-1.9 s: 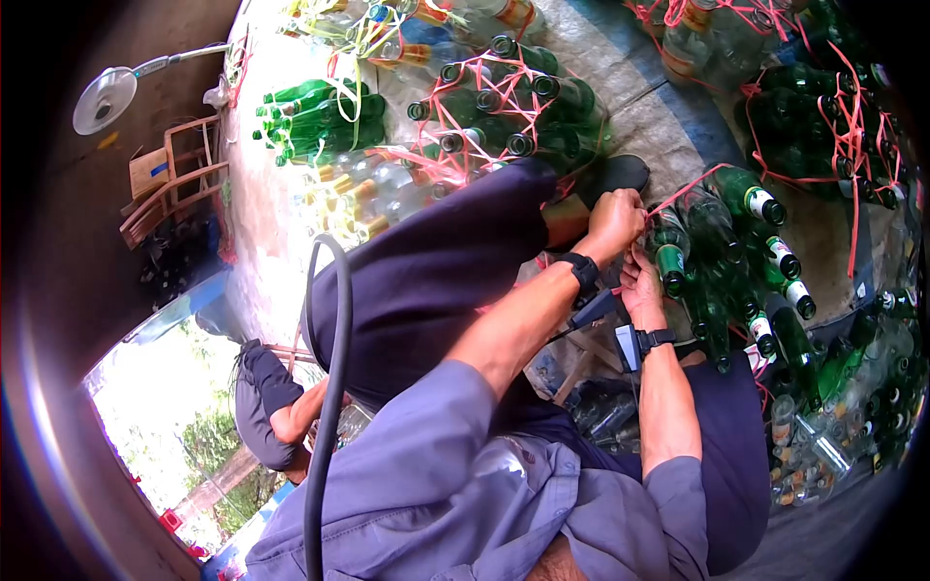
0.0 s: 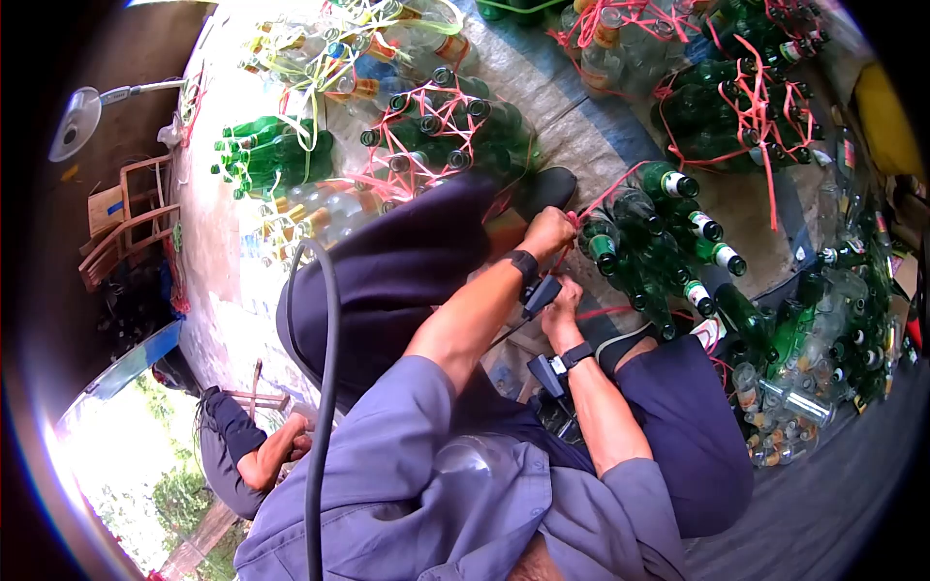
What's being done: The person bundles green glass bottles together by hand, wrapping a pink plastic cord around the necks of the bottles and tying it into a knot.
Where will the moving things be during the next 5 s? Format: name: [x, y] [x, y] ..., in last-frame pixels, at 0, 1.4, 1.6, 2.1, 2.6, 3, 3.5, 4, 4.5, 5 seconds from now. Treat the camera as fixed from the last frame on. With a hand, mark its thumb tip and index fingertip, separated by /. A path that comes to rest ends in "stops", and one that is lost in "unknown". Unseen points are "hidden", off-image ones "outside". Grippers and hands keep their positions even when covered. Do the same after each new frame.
pink plastic cord: [580, 218] [593, 328] [586, 308] [588, 281] [592, 272] [603, 266] [589, 290] [572, 296] [555, 302] [547, 298]
left hand: [573, 227]/[567, 233] [583, 332]/[593, 314] [575, 314]/[567, 303] [571, 278]/[572, 275] [591, 273]/[616, 261] [600, 278]/[619, 255] [620, 280]/[612, 255] [618, 275]/[616, 253] [616, 272]/[611, 244] [617, 274]/[609, 246]
right hand: [547, 270]/[543, 269] [600, 330]/[593, 338] [597, 320]/[594, 329] [602, 292]/[595, 301] [590, 278]/[574, 285] [583, 279]/[576, 290] [581, 284]/[572, 289] [558, 323]/[560, 323] [526, 331]/[529, 332] [518, 322]/[520, 320]

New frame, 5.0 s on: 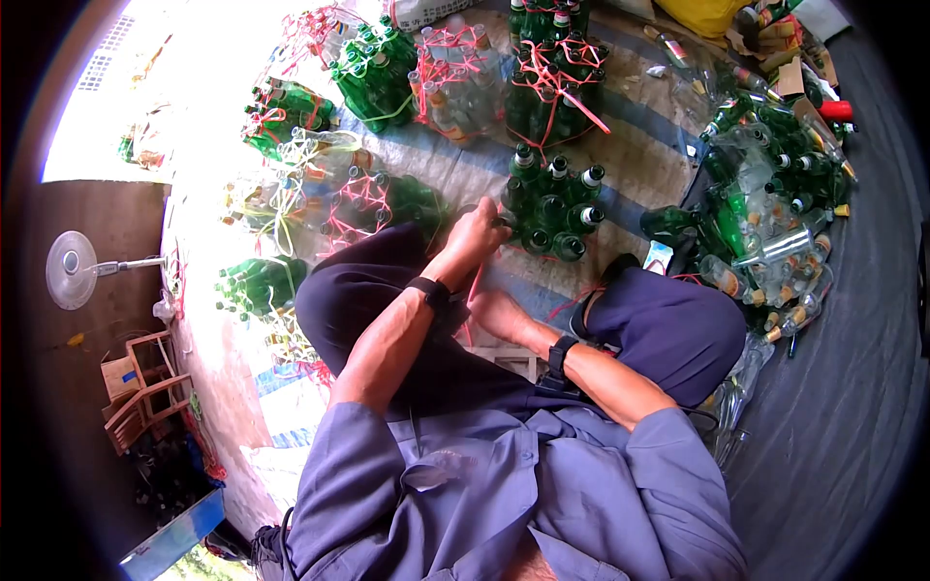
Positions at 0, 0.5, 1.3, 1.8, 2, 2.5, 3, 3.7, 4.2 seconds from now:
pink plastic cord: [478, 276] [476, 280] [495, 260] [517, 254] [504, 259] [520, 261] [533, 261] [550, 273] [590, 259]
left hand: [507, 227]/[493, 214] [508, 229]/[494, 215] [505, 229]/[491, 217] [507, 231]/[490, 219] [502, 229]/[488, 218] [505, 227]/[484, 217] [506, 231]/[484, 219] [533, 267]/[525, 260] [561, 267]/[560, 265]
right hand: [473, 311]/[475, 310] [484, 297]/[481, 302] [490, 261]/[489, 268] [521, 268]/[516, 271] [507, 273]/[507, 274] [526, 277]/[524, 282] [554, 269]/[552, 280] [565, 272]/[569, 282] [618, 245]/[618, 251]

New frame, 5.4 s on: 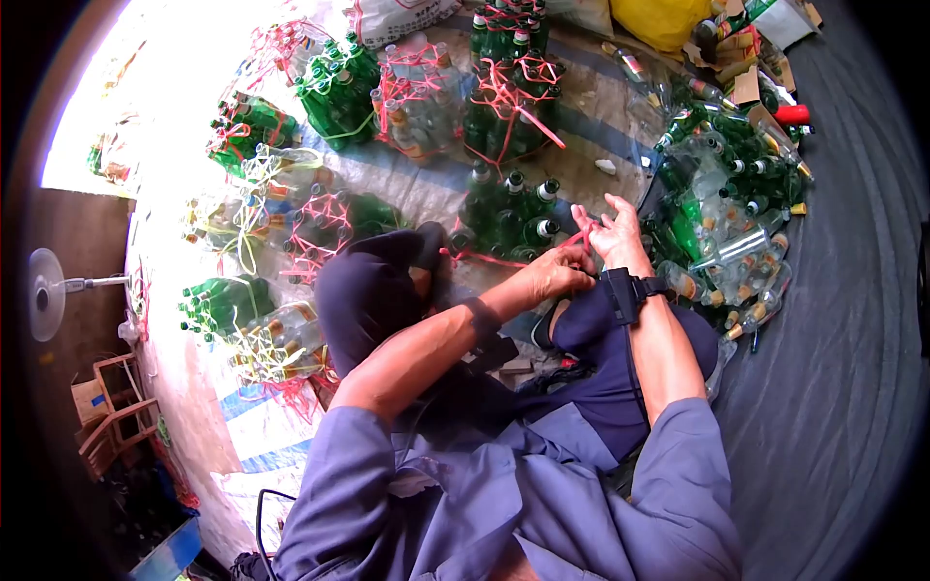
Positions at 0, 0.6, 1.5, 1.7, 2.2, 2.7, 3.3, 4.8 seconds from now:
pink plastic cord: [541, 256] [537, 259] [531, 193] [528, 165] [520, 164] [496, 167] [465, 182] [444, 231]
left hand: [592, 281]/[592, 276] [591, 260]/[587, 262] [481, 196]/[483, 192] [467, 156]/[477, 140] [460, 166]/[466, 156] [451, 194]/[452, 201] [445, 229]/[454, 210] [436, 257]/[431, 251]
right hand: [607, 190]/[601, 211] [605, 188]/[595, 205] [599, 178]/[590, 185] [594, 177]/[588, 178] [568, 171]/[575, 172] [568, 183]/[566, 183] [569, 228]/[564, 232] [491, 319]/[485, 304]

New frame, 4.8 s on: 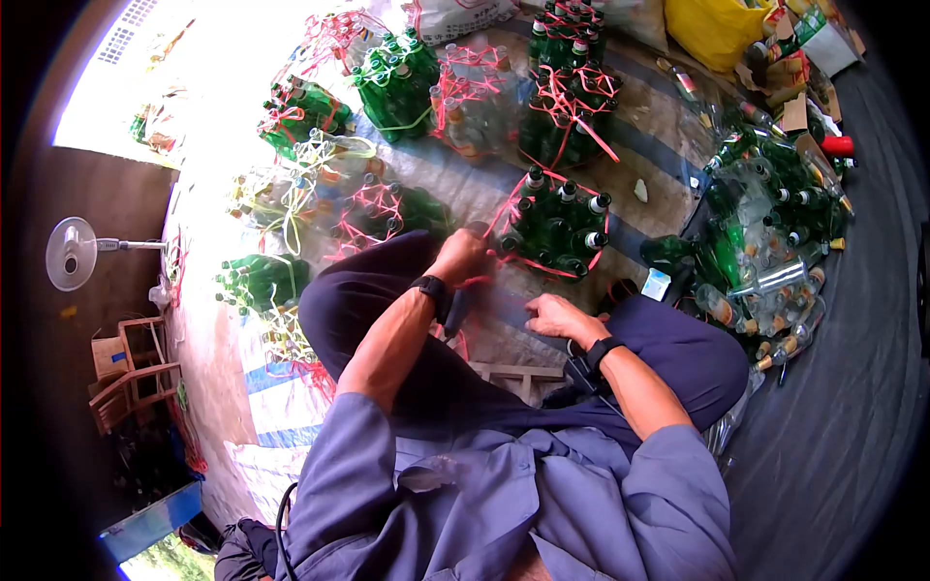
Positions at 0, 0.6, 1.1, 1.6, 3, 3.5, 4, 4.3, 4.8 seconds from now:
pink plastic cord: [494, 232] [505, 258] [506, 256] [508, 252] [517, 229] stops
left hand: [483, 257]/[479, 251] [502, 322]/[499, 319] [468, 371]/[474, 344] [497, 323]/[494, 299] [511, 232]/[510, 231] [513, 233]/[507, 232] [511, 231]/[515, 234] [511, 232]/[518, 242] [512, 232]/[520, 231]
right hand: [532, 324]/[527, 309] [511, 271]/[508, 271] [509, 271]/[506, 276] [517, 272]/[511, 279] [517, 277]/[512, 293] [506, 297]/[504, 303] [506, 301]/[504, 306] [508, 302]/[504, 308] [501, 305]/[504, 311]

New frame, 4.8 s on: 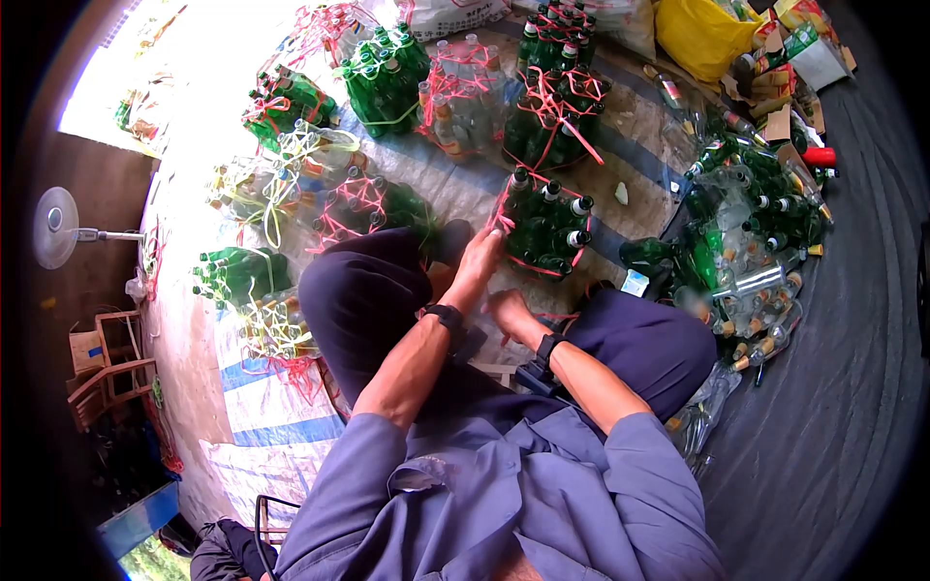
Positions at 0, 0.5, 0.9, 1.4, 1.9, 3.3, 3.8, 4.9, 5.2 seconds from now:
right hand: [482, 303]/[484, 309] [483, 303]/[486, 308] [484, 301]/[485, 308] [492, 305]/[491, 307] [516, 308]/[524, 305] [574, 235]/[586, 241] [575, 235]/[583, 237] [582, 241]/[594, 242] [563, 246]/[579, 244]

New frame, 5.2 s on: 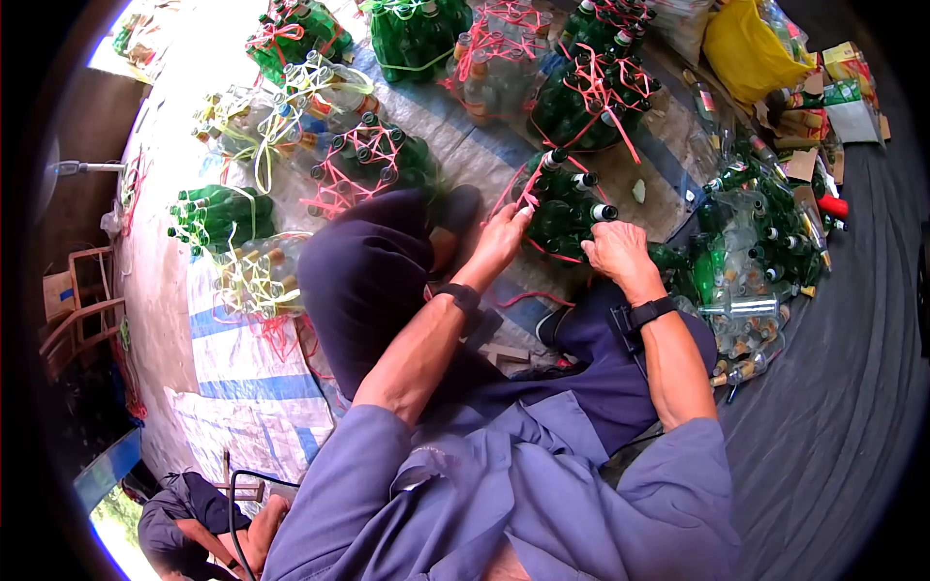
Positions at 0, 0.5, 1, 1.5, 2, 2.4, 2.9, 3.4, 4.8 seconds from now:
right hand: [589, 242]/[604, 242] [575, 263]/[589, 263] [580, 235]/[598, 235] [562, 217]/[571, 211] [581, 222]/[581, 222] [579, 222]/[581, 219] [574, 223]/[581, 225] [582, 227]/[584, 229] [564, 223]/[586, 221]

